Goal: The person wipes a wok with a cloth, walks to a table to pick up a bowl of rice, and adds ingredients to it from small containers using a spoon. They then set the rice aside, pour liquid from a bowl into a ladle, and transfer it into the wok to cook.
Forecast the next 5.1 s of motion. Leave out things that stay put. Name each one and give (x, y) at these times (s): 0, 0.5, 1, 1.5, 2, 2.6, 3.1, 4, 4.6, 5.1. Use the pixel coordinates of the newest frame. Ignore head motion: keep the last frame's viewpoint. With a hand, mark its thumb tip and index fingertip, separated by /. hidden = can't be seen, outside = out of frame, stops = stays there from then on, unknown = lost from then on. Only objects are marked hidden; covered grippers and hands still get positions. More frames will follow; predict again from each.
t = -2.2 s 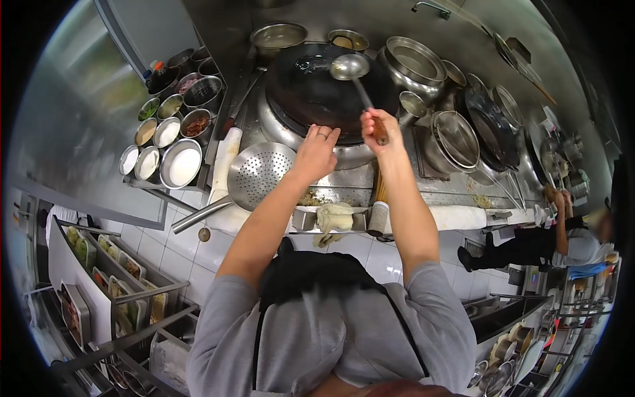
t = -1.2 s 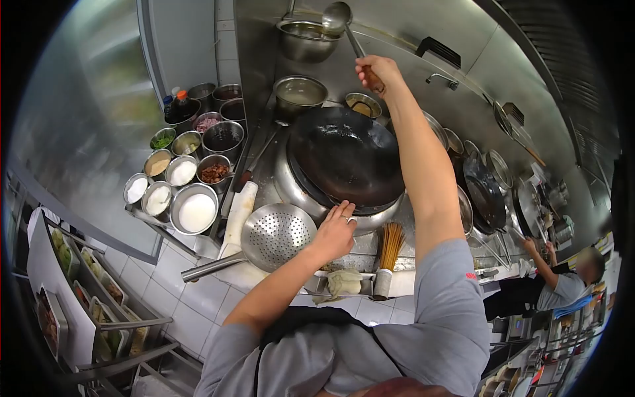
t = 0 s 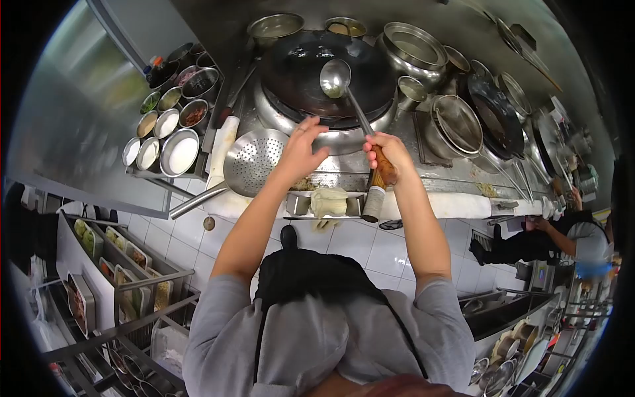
steel ladle with wooden handle: (358, 111) (321, 49) outside (345, 90) (357, 144) (370, 101) (359, 120) (435, 245) (480, 356) (507, 367)
left hand: (325, 150)/(324, 132) (260, 263)/(259, 261) (249, 258)/(250, 263) (286, 224)/(282, 226) (333, 121)/(326, 119) (334, 115)/(329, 115) (329, 117)/(328, 113) (373, 101)/(380, 91) (522, 320)/(516, 319) (527, 327)/(524, 329)
right hand: (368, 135)/(366, 137) (350, 54)/(331, 61) outside (357, 125)/(353, 116) (359, 185)/(366, 166) (374, 144)/(372, 134) (351, 152)/(349, 145) (412, 280)/(408, 281) (449, 371)/(450, 366) (494, 367)/(493, 367)

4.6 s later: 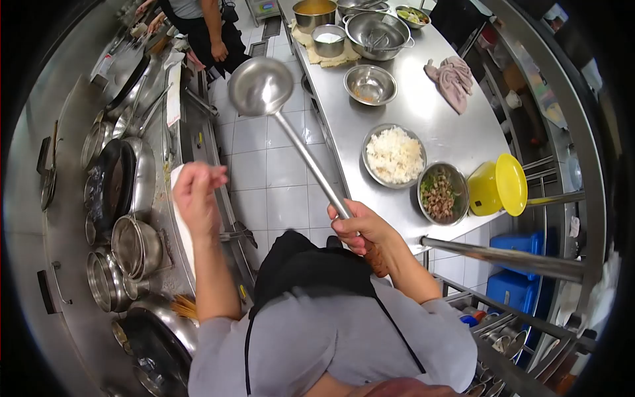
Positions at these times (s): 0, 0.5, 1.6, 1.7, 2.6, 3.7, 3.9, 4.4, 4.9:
steel ladle with wooden handle: (310, 161) (334, 60) (313, 10) (310, 10) (301, 14) (295, 6) outside outside (305, 4)
left hand: (201, 168)/(209, 175) (275, 46)/(282, 47) (297, 20)/(293, 21) (295, 19)/(291, 21) (292, 22)/(289, 25) (295, 20)/(294, 23) (298, 21)/(298, 25) (293, 17)/(294, 19) (233, 72)/(239, 73)
right hand: (337, 226)/(334, 217) (331, 105)/(334, 102) (312, 27)/(316, 24) (310, 27)/(314, 23) (302, 28)/(303, 30) (305, 11)/(300, 15) (303, 3)/(298, 6) outside/(305, 2) (316, 5)/(311, 11)

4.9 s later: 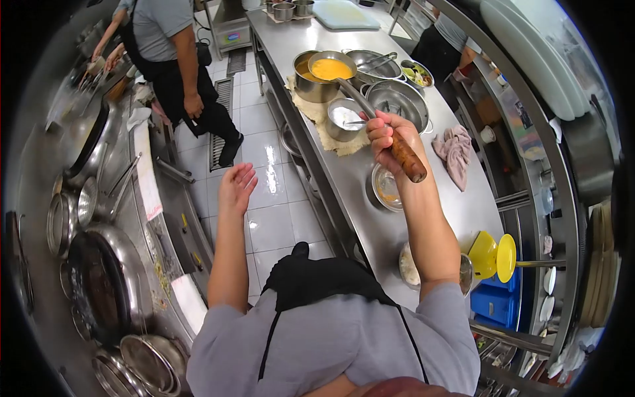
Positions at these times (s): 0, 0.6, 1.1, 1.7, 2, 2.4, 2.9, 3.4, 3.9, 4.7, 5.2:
steel ladle with wooden handle: (361, 102) (369, 175) (302, 355) outside outside outside outside outside outside outside outside
left hand: (235, 167)/(242, 166) (259, 320)/(267, 312) outside/(274, 393) outside outside (305, 390)/(299, 383) (276, 365)/(275, 363) (300, 389)/(296, 384) outside outside outside
right hand: (379, 110)/(370, 115) (387, 181)/(380, 187) (335, 352)/(319, 353) outside outside outside outside outside outside outside outside

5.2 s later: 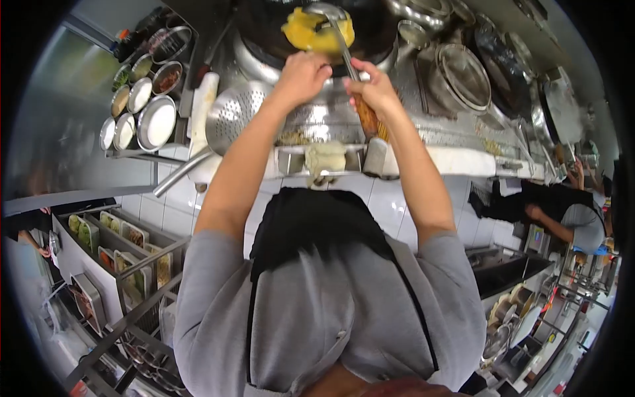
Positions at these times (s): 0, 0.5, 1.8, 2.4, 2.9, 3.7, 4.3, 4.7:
steel ladle with wooden handle: (347, 60) (349, 71) (351, 63) (344, 48) (349, 40) (336, 45) (347, 35) (344, 39)
black wok: (316, 22) (315, 37) (312, 18) stops
left hand: (330, 71)/(326, 66) (331, 75)/(327, 61) (326, 78)/(321, 64) (330, 69)/(319, 70) (321, 87)/(321, 58) stops
right hand: (344, 81)/(350, 64) (338, 183)/(340, 180) (353, 87)/(355, 89) (361, 66)/(360, 58) (353, 62)/(358, 54) (350, 61)/(350, 54) (351, 59)/(353, 52) (344, 62)/(352, 54)

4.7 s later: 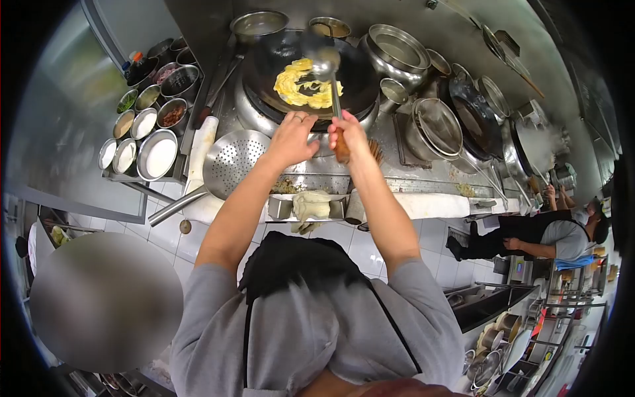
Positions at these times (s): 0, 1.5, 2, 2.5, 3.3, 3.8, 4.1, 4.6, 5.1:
steel ladle with wooden handle: (334, 97) (363, 111) (378, 137) (394, 112) (349, 108) (349, 100) (333, 117) (331, 97) (351, 96)
black wok: (310, 73) (321, 92) (319, 92) (316, 107) (312, 79) stops
left hand: (314, 141)/(315, 117) (339, 138)/(324, 138) (338, 132)/(322, 130) (341, 174)/(327, 169) (321, 135)/(317, 117) (315, 136)/(313, 120) stops
right hand: (333, 119)/(340, 112) (368, 149)/(375, 129) (410, 171)/(398, 148) (404, 169)/(410, 133) (366, 125)/(363, 123) (359, 117)/(358, 111) (349, 141)/(344, 131) (342, 112)/(342, 108) (357, 113)/(359, 110)

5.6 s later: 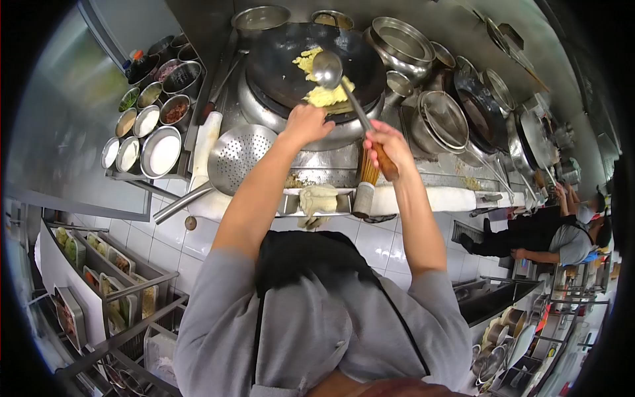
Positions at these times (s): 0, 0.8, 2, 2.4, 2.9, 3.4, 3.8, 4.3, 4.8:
steel ladle with wooden handle: (356, 108) (356, 105) (358, 99) (372, 117) (367, 110) (390, 91) (351, 101) (330, 91) (348, 88)
black wok: (315, 67) (315, 69) (313, 68) (314, 78) (314, 81) (315, 81) (313, 71) (315, 66) (313, 66)
right hand: (368, 132)/(367, 121) (373, 130)/(369, 121) (364, 134)/(369, 116) (394, 166)/(393, 134) (390, 136)/(383, 114) (396, 144)/(403, 106) (368, 127)/(365, 115) (347, 109)/(342, 105) (359, 104)/(357, 101)

